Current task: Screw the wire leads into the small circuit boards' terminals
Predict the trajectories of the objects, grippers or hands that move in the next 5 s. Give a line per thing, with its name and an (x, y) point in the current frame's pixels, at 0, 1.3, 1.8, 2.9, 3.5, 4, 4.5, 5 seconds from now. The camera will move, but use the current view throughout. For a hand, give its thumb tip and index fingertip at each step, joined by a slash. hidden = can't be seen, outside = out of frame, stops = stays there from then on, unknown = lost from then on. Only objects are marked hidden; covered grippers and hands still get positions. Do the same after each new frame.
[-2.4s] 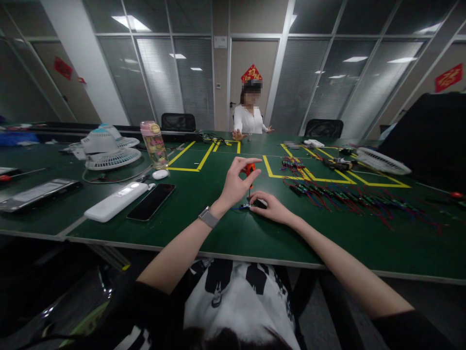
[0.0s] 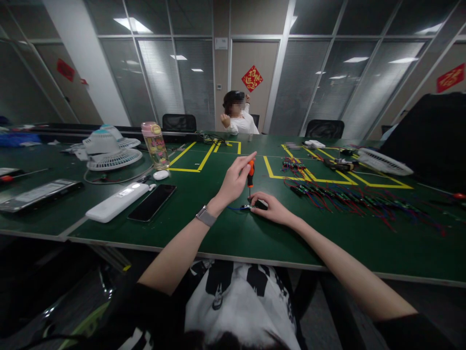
left hand: (251, 165)/(260, 154) (255, 168)/(259, 156) (254, 167)/(255, 156) (254, 170)/(257, 155) (256, 170)/(261, 156) (254, 169)/(258, 155) (259, 173)/(259, 158) (259, 171)/(262, 159)

